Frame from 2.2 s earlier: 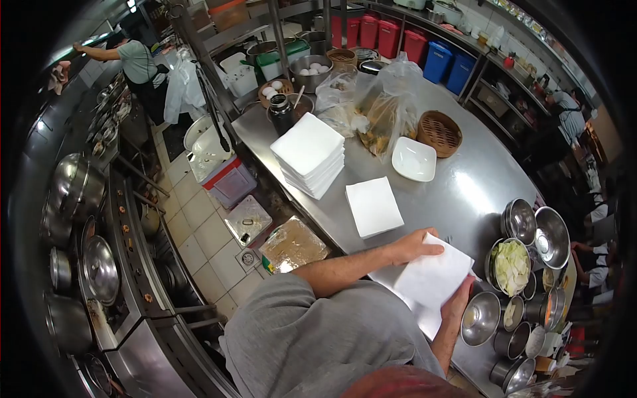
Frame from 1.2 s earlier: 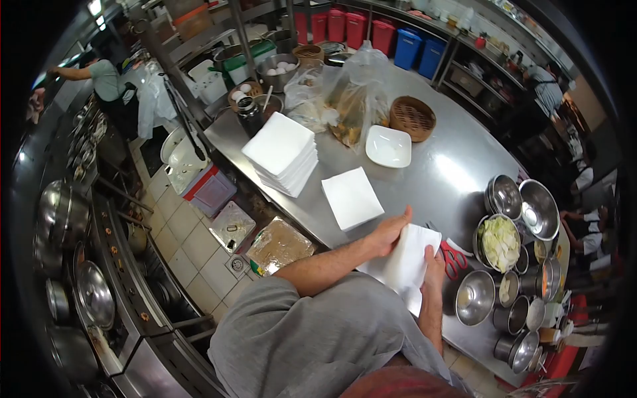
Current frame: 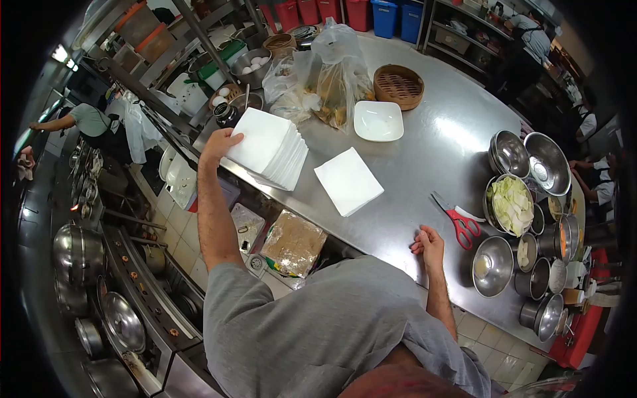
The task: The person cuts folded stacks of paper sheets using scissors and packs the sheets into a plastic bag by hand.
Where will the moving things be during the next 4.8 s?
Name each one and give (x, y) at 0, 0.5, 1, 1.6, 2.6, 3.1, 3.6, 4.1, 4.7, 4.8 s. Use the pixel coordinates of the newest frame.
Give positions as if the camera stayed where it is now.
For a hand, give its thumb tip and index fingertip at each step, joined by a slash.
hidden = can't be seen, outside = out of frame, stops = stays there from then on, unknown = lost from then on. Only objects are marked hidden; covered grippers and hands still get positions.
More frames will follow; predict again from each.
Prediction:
red-handled scissors: (459, 221) (459, 221) (459, 221) (459, 221) (459, 221) (459, 221) (452, 218) (441, 239) (428, 269) (428, 267)
folded white paper sheets: (348, 181) (348, 181) (350, 176) (353, 174) (413, 226) (402, 220) (403, 221) stops
left hand: (242, 134)/(242, 138) (249, 139)/(246, 137) (370, 205)/(365, 196) (371, 193)/(369, 191) (386, 198)/(382, 184) (409, 254)/(423, 223) (409, 248)/(423, 228) (408, 248)/(426, 233) (419, 242)/(433, 225) (419, 243)/(432, 225)
right hand: (422, 231)/(420, 227) (422, 230)/(420, 226) (422, 231)/(420, 226) (384, 205)/(380, 199) (437, 226)/(433, 221) (425, 226)/(425, 224) (458, 238)/(463, 229) (441, 258)/(448, 244) (431, 273)/(416, 278) (429, 268)/(415, 276)

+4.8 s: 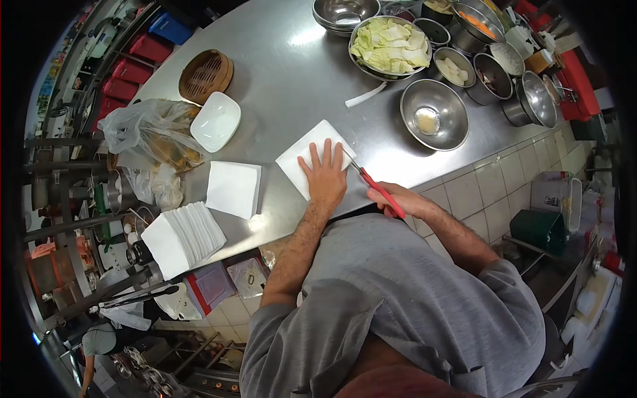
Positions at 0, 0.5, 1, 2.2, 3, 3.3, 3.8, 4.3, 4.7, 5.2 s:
red-handled scissors: (372, 183) (371, 180) (369, 182) (366, 177) (369, 173) (365, 174) (364, 172) (362, 169) (356, 165) (338, 123)
folded white paper sheets: (316, 161) (315, 160) (315, 161) (320, 164) (331, 180) (329, 181) (332, 181) (333, 180) (334, 180) (308, 187)
left hand: (346, 170)/(338, 146) (344, 170)/(340, 147) (344, 171)/(340, 148) (347, 179)/(344, 157) (330, 151)/(325, 128) (327, 154)/(320, 130) (331, 156)/(324, 134) (330, 151)/(332, 153) (329, 152)/(331, 153) (287, 167)/(289, 157)
right hand: (369, 190)/(373, 198) (367, 185)/(372, 196) (359, 193)/(370, 193) (356, 187)/(370, 188) (365, 198)/(380, 176) (363, 201)/(376, 181) (360, 195)/(372, 181) (355, 186)/(364, 174) (348, 177)/(355, 172) (356, 136)/(354, 111)

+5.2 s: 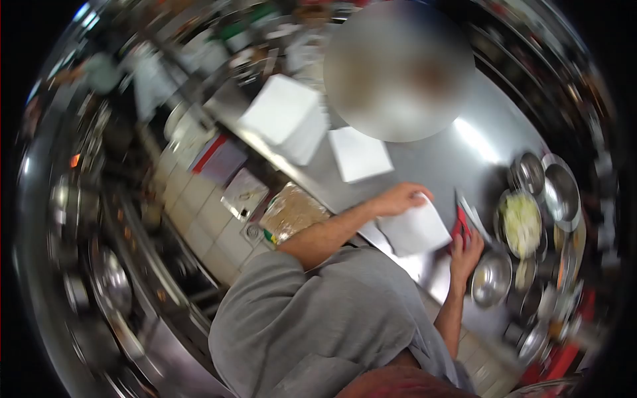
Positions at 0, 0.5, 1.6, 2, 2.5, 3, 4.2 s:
folded white paper sheets: (415, 226) (413, 221) (412, 205) (389, 183) (278, 104) stops
left hand: (425, 203)/(430, 200) (413, 195)/(412, 193) (401, 213)/(397, 198) (375, 187)/(373, 168) (263, 102)/(261, 104) (267, 104)/(263, 104) (377, 170)/(375, 167)
right hand: (458, 238)/(474, 227) (433, 217)/(434, 203) (440, 207)/(434, 199) (422, 207)/(425, 197) (425, 233)/(426, 229) (426, 234)/(425, 230) (398, 194)/(395, 189)

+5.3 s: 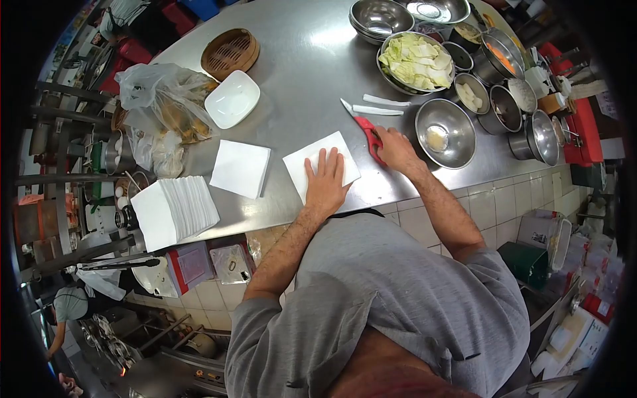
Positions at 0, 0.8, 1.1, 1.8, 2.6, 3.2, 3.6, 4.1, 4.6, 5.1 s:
red-handled scissors: (366, 130) (381, 184) (379, 189) (372, 185) (371, 185) (371, 185) (370, 182) (369, 179) (373, 176) (372, 174)
folded white paper sheets: (320, 168) (320, 163) (321, 163) (320, 163) (320, 162) (319, 161) (321, 163) (324, 166) (329, 173) (334, 179)
right hand: (381, 147)/(378, 130) (378, 195)/(380, 200) (379, 194)/(376, 200) (367, 186)/(369, 195) (366, 190)/(370, 195) (361, 194)/(370, 199) (358, 191)/(369, 194) (358, 188)/(368, 193) (370, 200)/(385, 181) (369, 201)/(381, 175)

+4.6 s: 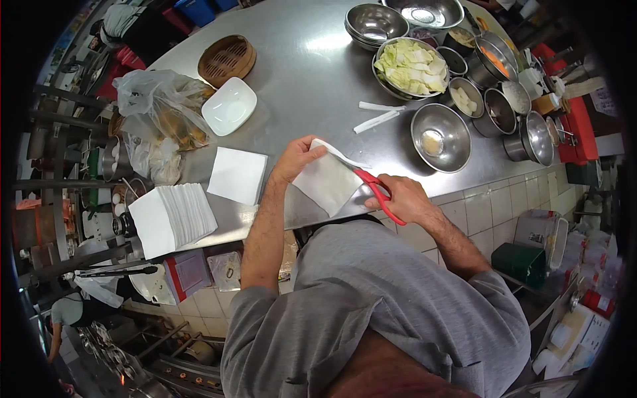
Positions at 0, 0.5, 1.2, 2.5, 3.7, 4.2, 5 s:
red-handled scissors: (370, 182) (369, 179) (367, 184) (358, 138) (367, 124) stops
folded white paper sheets: (326, 179) (331, 185) (334, 189) (324, 182) (317, 180) (186, 201) (152, 225)
left hand: (324, 150)/(328, 144) (331, 160)/(326, 133) (336, 165)/(329, 141) (305, 157)/(309, 152) (289, 160)/(299, 172) (174, 218)/(172, 212) (138, 235)/(141, 234)
right hand: (367, 205)/(381, 186) (366, 207)/(378, 180) (361, 207)/(370, 190) (372, 158)/(373, 135) (329, 165)/(322, 166) (327, 166)/(319, 163) unknown

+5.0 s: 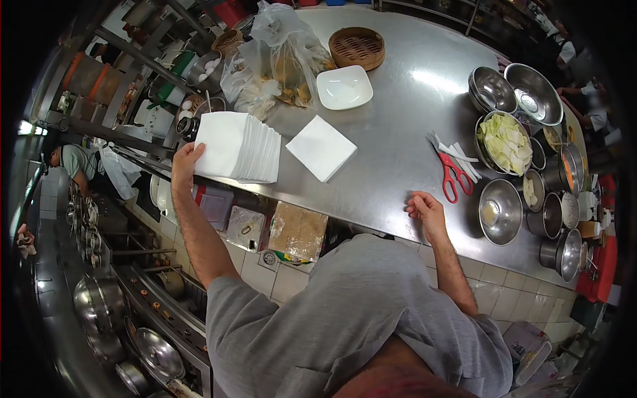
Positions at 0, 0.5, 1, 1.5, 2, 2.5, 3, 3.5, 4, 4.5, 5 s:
red-handled scissors: (450, 169) (450, 169) (450, 169) (450, 169) (450, 169) (450, 169) (450, 169) (440, 170) (434, 179) (432, 200) (413, 214)
folded white paper sheets: (320, 147) (320, 147) (326, 148) (366, 169) (366, 174) stops
left hand: (203, 144)/(204, 145) (207, 142)/(203, 141) (318, 149)/(316, 136) (365, 188)/(351, 173) (372, 161)/(362, 145) (376, 168)/(373, 153) (391, 199)/(392, 171) (386, 198)/(389, 173) unknown

